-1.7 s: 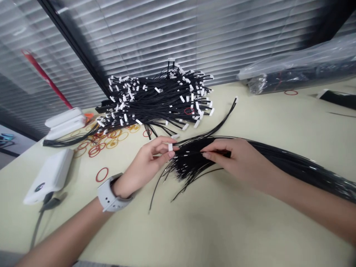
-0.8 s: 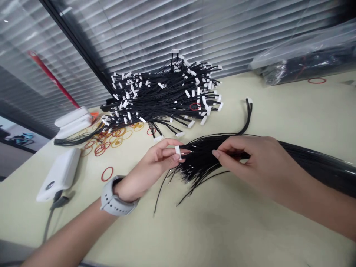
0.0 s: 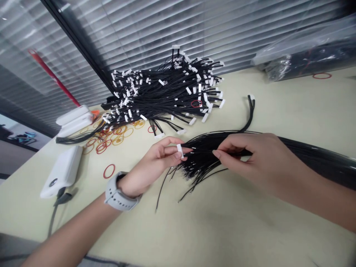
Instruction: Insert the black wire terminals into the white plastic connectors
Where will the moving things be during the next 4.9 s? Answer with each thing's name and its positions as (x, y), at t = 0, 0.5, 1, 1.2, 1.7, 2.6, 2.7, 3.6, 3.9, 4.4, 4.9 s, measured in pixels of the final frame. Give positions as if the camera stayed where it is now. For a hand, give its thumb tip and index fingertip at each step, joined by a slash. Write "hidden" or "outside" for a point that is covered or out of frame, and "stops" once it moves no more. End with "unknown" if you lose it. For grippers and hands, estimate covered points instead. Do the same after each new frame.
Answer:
white plastic connector with attached black wires: (180, 150) (184, 154) (184, 154) (184, 153) (185, 153) (187, 155) (187, 155) (187, 158) (191, 161) (194, 165) (195, 160)
black wire with metal terminal: (212, 151) (210, 155) (210, 155) (210, 155) (210, 157) (209, 160) (209, 159) (209, 161) (205, 163) (201, 166) (202, 162)
left hand: (185, 154)/(185, 145) (190, 158)/(190, 149) (190, 158)/(190, 148) (190, 158)/(190, 148) (191, 157)/(192, 149) (192, 159)/(194, 150) (193, 159)/(194, 150) (193, 162)/(197, 155) (195, 166)/(199, 159) (200, 169)/(202, 163) (201, 165)/(204, 158)
right hand: (218, 153)/(223, 161) (216, 156)/(219, 163) (216, 157)/(219, 164) (216, 156)/(218, 164) (215, 157)/(219, 167) (215, 160)/(219, 169) (215, 159)/(219, 169) (215, 162)/(217, 169) (211, 162)/(212, 169) (209, 164)/(207, 173) (208, 162)/(205, 165)

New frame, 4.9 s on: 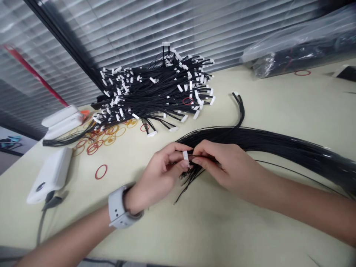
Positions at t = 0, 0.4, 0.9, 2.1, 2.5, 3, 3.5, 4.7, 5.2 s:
white plastic connector with attached black wires: (186, 156) (187, 160) (186, 155) (177, 148) (177, 148) (173, 148) (173, 148) (180, 155) (181, 155)
black wire with metal terminal: hidden hidden hidden (199, 166) (201, 160) (200, 155) (201, 153) (203, 156) (203, 158)
left hand: (191, 160)/(194, 154) (193, 163)/(196, 159) (192, 159)/(194, 153) (183, 150)/(182, 143) (183, 151)/(183, 144) (181, 151)/(180, 143) (180, 152)/(179, 143) (185, 158)/(188, 151) (186, 159)/(187, 150)
right hand: (198, 158)/(195, 160) (200, 158)/(193, 163) (198, 154)/(191, 159) (203, 160)/(201, 168) (206, 156)/(201, 162) (206, 154)/(206, 161) (205, 155)/(208, 162) (209, 159)/(217, 171) (211, 161)/(217, 172)

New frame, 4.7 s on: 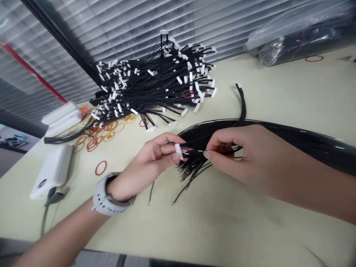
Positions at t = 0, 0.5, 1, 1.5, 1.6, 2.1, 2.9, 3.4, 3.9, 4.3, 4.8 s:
right hand: (209, 154)/(218, 166) (212, 156)/(218, 167) (212, 156)/(218, 167) (210, 155)/(218, 167) (210, 155)/(217, 167) (214, 156)/(216, 166) (215, 154)/(218, 165) (213, 154)/(216, 165) (210, 153)/(215, 165) (211, 153)/(214, 163) (210, 156)/(210, 165)

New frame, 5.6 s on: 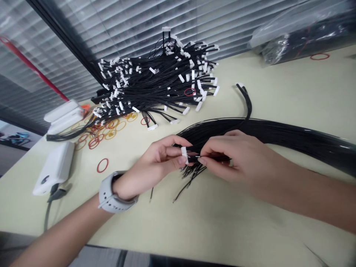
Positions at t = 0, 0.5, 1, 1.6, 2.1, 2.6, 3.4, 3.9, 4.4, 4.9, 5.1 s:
right hand: (205, 156)/(206, 166) (206, 159)/(208, 171) (210, 160)/(213, 171) (209, 162)/(214, 173) (209, 162)/(212, 173) (209, 160)/(212, 170) (207, 159)/(213, 169) (209, 158)/(213, 167) (206, 157)/(208, 166) (202, 157)/(205, 165) (202, 156)/(203, 166)

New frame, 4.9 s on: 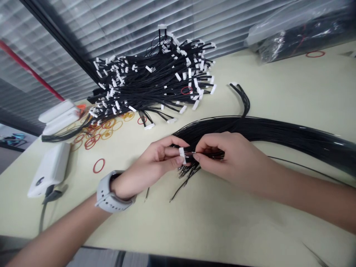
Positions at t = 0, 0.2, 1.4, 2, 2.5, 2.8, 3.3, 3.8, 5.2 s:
white plastic connector with attached black wires: (182, 154) (182, 154) (182, 152) (182, 153) (182, 155) (184, 157) (180, 150) (172, 145) (172, 144)
black wire with metal terminal: (194, 154) (194, 153) (198, 137) (196, 149) (194, 153) (193, 153) hidden hidden hidden
black wire with metal terminal: hidden hidden hidden hidden hidden hidden hidden (195, 160) (195, 146)
left hand: (188, 158)/(189, 149) (188, 158)/(190, 148) (188, 155)/(188, 147) (190, 157)/(190, 147) (188, 158)/(190, 148) (190, 161)/(192, 152) (184, 154)/(188, 143) (177, 148)/(180, 136) (179, 148)/(180, 137)
right hand: (198, 156)/(201, 164) (198, 155)/(199, 165) (205, 137)/(198, 140) (212, 150)/(197, 151) (206, 155)/(192, 150) (205, 155)/(194, 155) (201, 164)/(195, 166) (217, 158)/(202, 162) (202, 147)/(199, 153)

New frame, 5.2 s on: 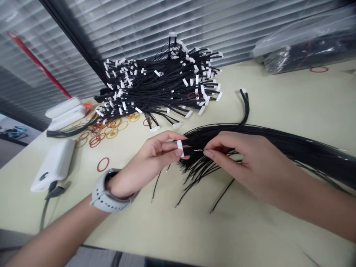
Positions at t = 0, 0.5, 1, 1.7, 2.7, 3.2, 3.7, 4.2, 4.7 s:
white plastic connector with attached black wires: (180, 148) (187, 155) (189, 157) (191, 164) (190, 157) (184, 154) (183, 149) (179, 147) (177, 149)
black wire with metal terminal: (202, 151) (200, 157) (200, 158) (199, 164) (202, 155) hidden hidden hidden hidden
left hand: (186, 152)/(188, 141) (192, 159)/(195, 149) (194, 162)/(198, 152) (196, 168)/(200, 166) (194, 161)/(197, 154) (186, 161)/(196, 144) (187, 152)/(190, 144) (187, 150)/(185, 153) (184, 153)/(187, 156)
right hand: (210, 152)/(206, 157) (208, 157)/(207, 163) (207, 156)/(208, 165) (208, 161)/(204, 166) (209, 155)/(207, 157) (216, 145)/(202, 143) (216, 172)/(203, 173) (217, 162)/(207, 168) (206, 164)/(201, 172)

